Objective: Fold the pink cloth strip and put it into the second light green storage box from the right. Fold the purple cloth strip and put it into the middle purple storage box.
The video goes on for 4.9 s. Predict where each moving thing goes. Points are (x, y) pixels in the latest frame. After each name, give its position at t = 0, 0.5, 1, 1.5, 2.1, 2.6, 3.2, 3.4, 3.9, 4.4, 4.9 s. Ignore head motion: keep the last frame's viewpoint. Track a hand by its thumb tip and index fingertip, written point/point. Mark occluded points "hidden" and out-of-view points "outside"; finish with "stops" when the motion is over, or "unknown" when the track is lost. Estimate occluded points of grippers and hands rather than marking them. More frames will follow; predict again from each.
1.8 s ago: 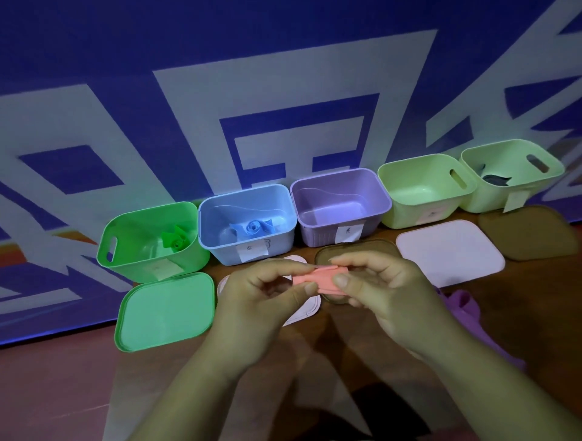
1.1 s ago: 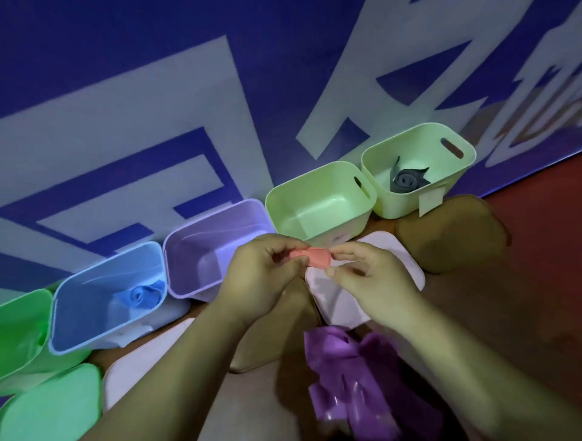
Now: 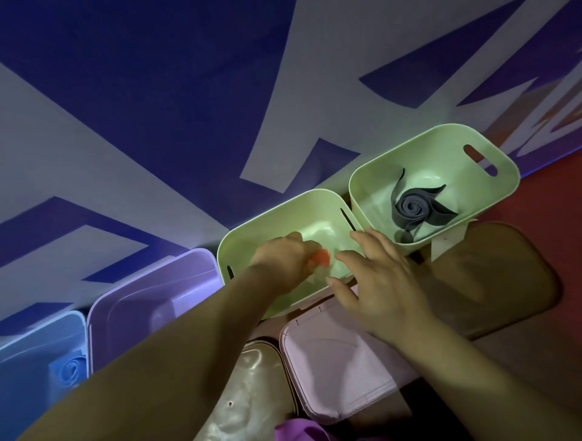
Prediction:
pink cloth strip: (319, 259) (310, 246) stops
left hand: (321, 259)/(321, 252) (294, 282)/(291, 248) outside/(258, 409) outside outside outside outside outside outside outside outside
right hand: (335, 279)/(344, 265) (346, 302)/(354, 274) (346, 432)/(350, 383) outside outside outside outside outside outside outside outside

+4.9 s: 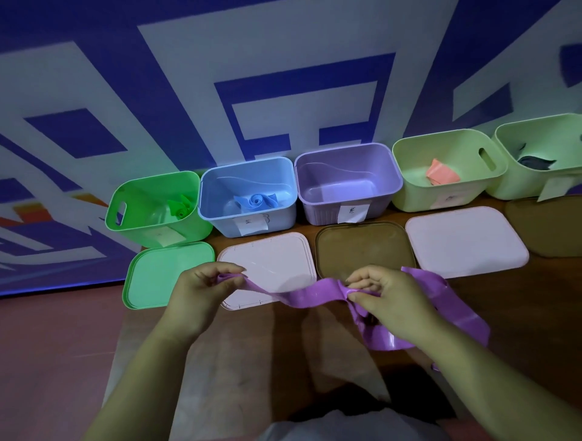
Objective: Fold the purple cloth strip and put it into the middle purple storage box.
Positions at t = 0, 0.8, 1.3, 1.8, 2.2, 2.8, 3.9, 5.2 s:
purple cloth strip: (296, 295) (226, 282) (266, 294) (303, 313) (288, 278) (302, 294) (283, 292) (415, 304)
purple cloth strip: (375, 329) (357, 299) (338, 299) (351, 286) (349, 253) (344, 259) (445, 305) (445, 305)
left hand: (242, 281)/(244, 272) (189, 273)/(183, 266) (271, 286)/(273, 260) (295, 279)/(305, 262) (296, 255)/(305, 247) (321, 270)/(307, 279) (272, 280)/(276, 276) (365, 244)/(356, 251)
right hand: (351, 297)/(347, 283) (367, 285)/(363, 271) (353, 289)/(337, 260) (360, 263)/(338, 241) (360, 244)/(349, 223) (354, 256)/(350, 227) (300, 284)/(300, 262) (426, 261)/(425, 243)

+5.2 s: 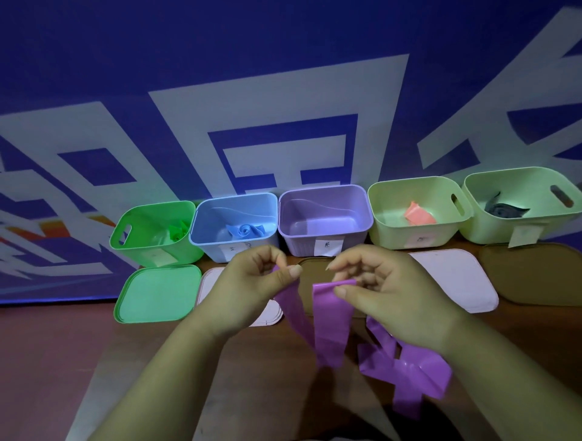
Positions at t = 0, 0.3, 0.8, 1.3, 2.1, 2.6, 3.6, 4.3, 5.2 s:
purple cloth strip: (326, 327) (329, 304) (327, 304) (322, 291) (328, 298) (331, 312) (329, 326) (322, 316) (302, 280)
purple cloth strip: (387, 341) (387, 341) (387, 341) (387, 341) (387, 341) (386, 321) (383, 336) (383, 334) (351, 300)
left hand: (297, 273)/(287, 278) (297, 281)/(314, 257) (320, 264)/(313, 245) (319, 265)/(312, 250) (322, 275)/(317, 258) (325, 296)/(329, 296) (323, 314)/(328, 312) (312, 302)/(315, 302) (292, 244)/(290, 238)
right hand: (337, 290)/(328, 274) (340, 289)/(333, 272) (333, 282)/(329, 265) (329, 276)/(333, 259) (330, 277)/(334, 255) (392, 320)/(390, 307) (384, 330)/(384, 309) (373, 310)/(361, 300) (353, 261)/(349, 254)

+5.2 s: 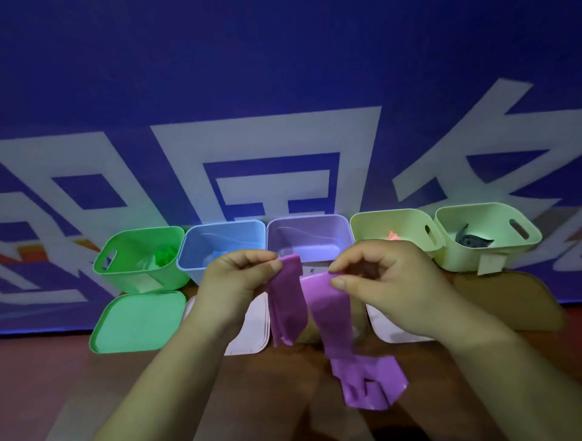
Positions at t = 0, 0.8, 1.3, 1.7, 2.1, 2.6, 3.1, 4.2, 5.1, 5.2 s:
purple cloth strip: (287, 300) (276, 309) (279, 310) (289, 305) (277, 320) (289, 344) (307, 350) (302, 353) (300, 346) (301, 343)
purple cloth strip: (331, 314) (278, 313) (282, 311) hidden hidden hidden hidden hidden hidden hidden
purple cloth strip: (373, 381) (373, 381) (373, 381) (373, 381) (373, 381) (373, 381) (365, 369) (359, 353) (316, 289) (310, 291)
left hand: (279, 267)/(278, 261) (271, 269)/(278, 266) (275, 273)/(282, 274) (275, 291)/(273, 275) (272, 304)/(273, 294) (286, 330)/(290, 324) (304, 336)/(308, 329) (300, 338)/(304, 332) (303, 320)/(304, 285) (300, 318)/(301, 285)
right hand: (334, 281)/(330, 273) (287, 276)/(290, 271) (287, 275)/(294, 253) (291, 284)/(290, 271) (332, 312)/(330, 301) (371, 356)/(364, 336) (398, 375)/(390, 358) (382, 366)/(377, 351) (330, 273)/(339, 266) (325, 275)/(336, 268)

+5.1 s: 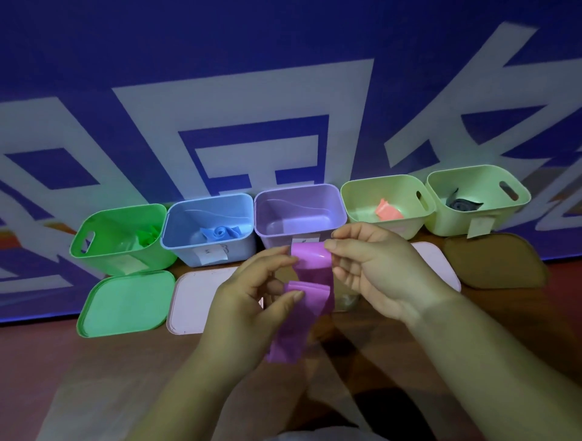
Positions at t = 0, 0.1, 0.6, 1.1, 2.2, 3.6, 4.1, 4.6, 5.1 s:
purple cloth strip: (296, 320) (297, 317) (296, 316) (291, 311) (287, 286) (302, 303) (322, 298) (317, 297) (308, 303)
purple cloth strip: (313, 261) (308, 262) (313, 281) (328, 301) (292, 254) hidden hidden hidden hidden
left hand: (298, 294)/(298, 258) (295, 292)/(295, 258) (290, 288)/(291, 265) (285, 290)/(274, 271) (284, 273)/(269, 256) (294, 270)/(298, 252) (304, 279)/(299, 247) (305, 286)/(303, 253) (303, 279)/(303, 260)
right hand: (324, 243)/(334, 236) (320, 246)/(331, 238) (313, 272)/(315, 254) (320, 258)/(314, 248) (298, 280)/(296, 253) (311, 255)/(310, 247) (314, 258)/(315, 250) (310, 263)/(312, 257) (317, 256)/(315, 258)

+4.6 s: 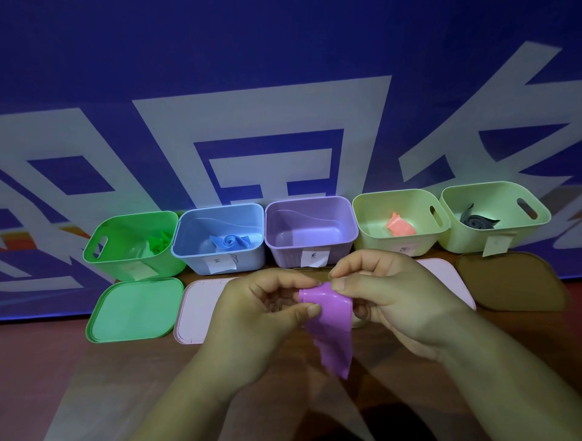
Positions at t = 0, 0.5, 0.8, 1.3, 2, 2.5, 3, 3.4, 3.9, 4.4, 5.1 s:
purple cloth strip: (332, 325) (323, 330) (329, 318) (321, 322) (327, 318) (322, 316) (325, 323) (324, 326) (317, 322) (319, 324) (319, 318)
left hand: (320, 312)/(319, 278) (318, 305)/(319, 284) (313, 298)/(316, 278) (311, 292)/(312, 268) (323, 303)/(314, 271) (310, 287)/(312, 265) (320, 310)/(317, 267) (316, 314)/(313, 276) (308, 301)/(307, 273) (319, 310)/(311, 260) (307, 294)/(303, 268)
right hand: (325, 288)/(328, 281) (332, 280)/(331, 283) (328, 300)/(327, 271) (327, 297)/(323, 276) (332, 282)/(322, 280) (327, 292)/(322, 266) (334, 281)/(328, 268) (319, 290)/(321, 286) (328, 311)/(324, 273) (328, 284)/(327, 265) (332, 307)/(322, 267)

